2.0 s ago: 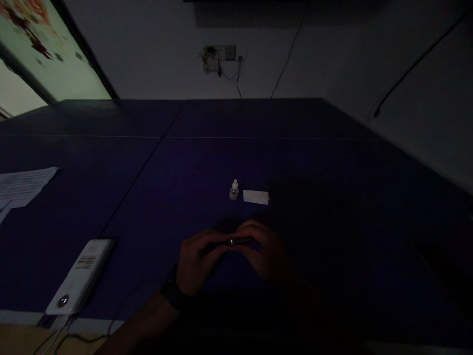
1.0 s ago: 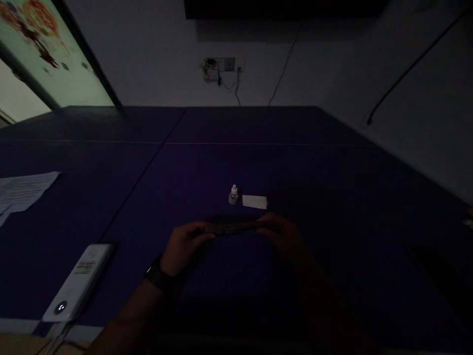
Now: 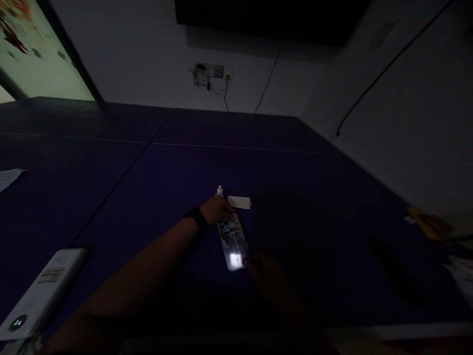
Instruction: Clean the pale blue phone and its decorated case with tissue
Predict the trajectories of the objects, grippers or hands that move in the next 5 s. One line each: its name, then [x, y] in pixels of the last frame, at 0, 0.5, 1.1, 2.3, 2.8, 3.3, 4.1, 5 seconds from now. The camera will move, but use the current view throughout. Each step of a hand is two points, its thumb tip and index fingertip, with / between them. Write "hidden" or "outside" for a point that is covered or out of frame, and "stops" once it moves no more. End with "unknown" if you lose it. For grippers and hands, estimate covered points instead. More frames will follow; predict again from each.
left hand: [234, 222]/[235, 218] [235, 224]/[237, 225] [218, 223]/[225, 219] [176, 223]/[177, 211] [176, 222]/[176, 209] [179, 218]/[177, 203] [180, 209]/[176, 196] [184, 210]/[181, 205]
right hand: [245, 260]/[248, 270] [242, 265]/[245, 269] [252, 250]/[256, 260] [261, 222]/[264, 205] [264, 219]/[270, 205] [266, 216]/[270, 203] [270, 209]/[270, 201] [269, 209]/[269, 201]

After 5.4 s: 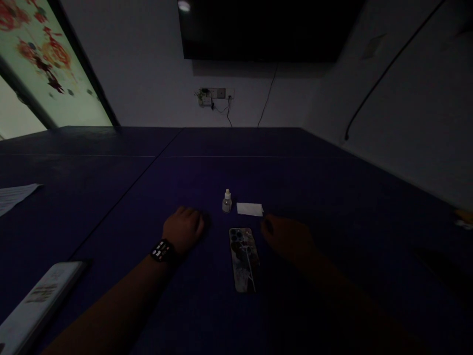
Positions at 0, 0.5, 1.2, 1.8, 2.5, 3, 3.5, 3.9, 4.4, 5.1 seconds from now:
pale blue phone: [245, 258] [243, 259] [243, 235] [234, 233] [228, 232] [229, 232] [228, 231] [230, 233] [233, 234] [231, 242]
decorated phone case: [245, 258] [244, 265] [243, 237] [234, 234] [228, 234] [229, 234] [228, 233] [230, 235] [233, 235] [231, 242]
left hand: [203, 220]/[196, 225] [210, 224]/[203, 230] [217, 221]/[222, 227] [220, 216]/[235, 211] [216, 216]/[228, 212] [220, 216]/[230, 213] [219, 216]/[230, 212] [220, 218]/[230, 211] [222, 221]/[233, 212] [230, 258]/[241, 238]
right hand: [262, 223]/[266, 227] [231, 247]/[240, 237] [247, 217]/[226, 221] unknown

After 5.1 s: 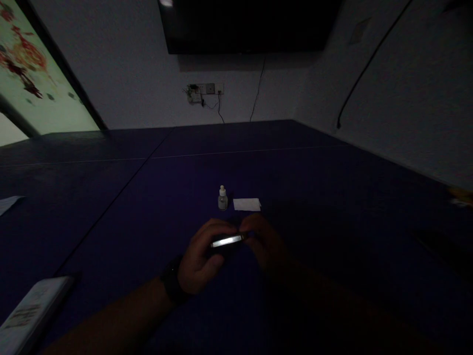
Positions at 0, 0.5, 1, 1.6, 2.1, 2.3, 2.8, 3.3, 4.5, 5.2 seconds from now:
pale blue phone: [228, 241] [227, 262] [229, 269] [230, 270] [230, 268] [231, 270] [231, 272] [232, 275] [235, 251] [240, 253]
decorated phone case: [228, 241] [227, 262] [229, 269] [230, 270] [230, 268] [231, 270] [231, 272] [232, 275] [233, 245] [240, 250]
left hand: [226, 259]/[238, 236] [236, 273]/[234, 263] [234, 285]/[234, 269] [235, 287]/[231, 272] [242, 287]/[234, 263] [243, 284]/[236, 266] [242, 286]/[231, 273] [245, 292]/[232, 279] [230, 227]/[217, 243] [242, 234]/[233, 248]
right hand: [246, 234]/[240, 234] [247, 270]/[235, 258] [239, 295]/[234, 262] [236, 300]/[234, 270] [248, 282]/[231, 263] [247, 283]/[232, 265] [246, 283]/[228, 268] [247, 287]/[230, 275] [232, 258]/[236, 234] [227, 245]/[237, 241]

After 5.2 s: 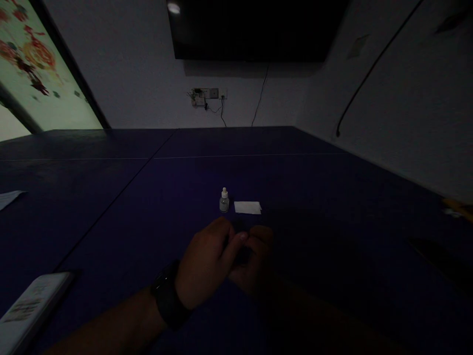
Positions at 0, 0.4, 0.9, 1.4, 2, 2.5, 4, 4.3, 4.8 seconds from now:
pale blue phone: [242, 254] [241, 256] [235, 255] [235, 251] [253, 250] hidden [255, 254] stops
decorated phone case: [242, 251] [241, 253] [236, 252] [229, 234] [194, 245] [197, 250] [197, 250] [197, 250] [226, 236]
left hand: [244, 235]/[235, 249] [246, 233]/[235, 249] [242, 226]/[231, 246] [231, 237]/[239, 219] [202, 196]/[211, 217] [210, 204]/[216, 224] [208, 205]/[215, 221] [206, 200]/[215, 221] [205, 195]/[227, 212]
right hand: [229, 246]/[239, 242] [226, 248]/[235, 246] [230, 247]/[230, 250] [229, 252]/[236, 253] [239, 228]/[251, 225] unknown

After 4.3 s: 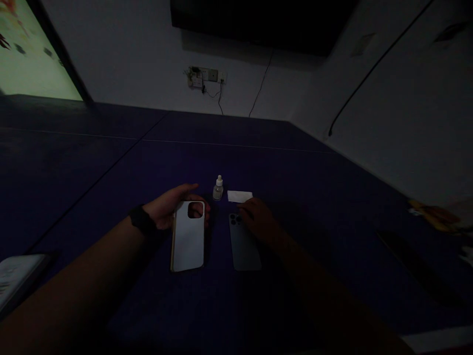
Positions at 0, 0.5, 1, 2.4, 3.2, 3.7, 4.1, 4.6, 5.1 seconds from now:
decorated phone case: [188, 236] [219, 223] [217, 224] [206, 240] stops
white dropper cap: [220, 181] [220, 181] [220, 181] [220, 181] [220, 181] [220, 181] [219, 178] [219, 181] [224, 169]
left hand: [200, 187]/[208, 208] [200, 181]/[221, 199] [212, 202]/[210, 205] [167, 192]/[167, 184] [209, 184]/[209, 174] [221, 199]/[220, 192] stops
right hand: [242, 210]/[234, 209] [217, 250]/[218, 216] [224, 230]/[216, 222] [266, 196]/[268, 191] [248, 179]/[244, 180] [228, 177]/[224, 173] [212, 179]/[208, 175] [214, 179]/[212, 177] [219, 168]/[217, 166]

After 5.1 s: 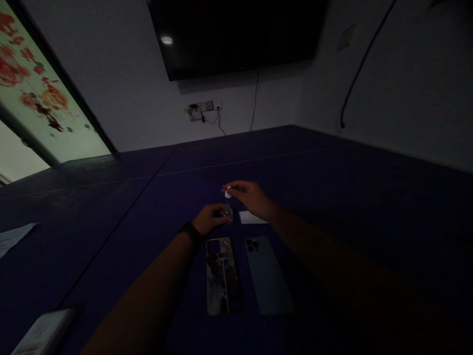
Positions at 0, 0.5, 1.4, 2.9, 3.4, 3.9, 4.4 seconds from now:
white dropper cap: [228, 192] [258, 187] [255, 197] [255, 189] [235, 185] [227, 202] [226, 203]
right hand: [224, 191]/[222, 190] [253, 185]/[252, 185] [252, 195]/[254, 197] [251, 185]/[252, 188] [233, 180]/[232, 181] [223, 199]/[224, 199] [222, 200]/[223, 202]

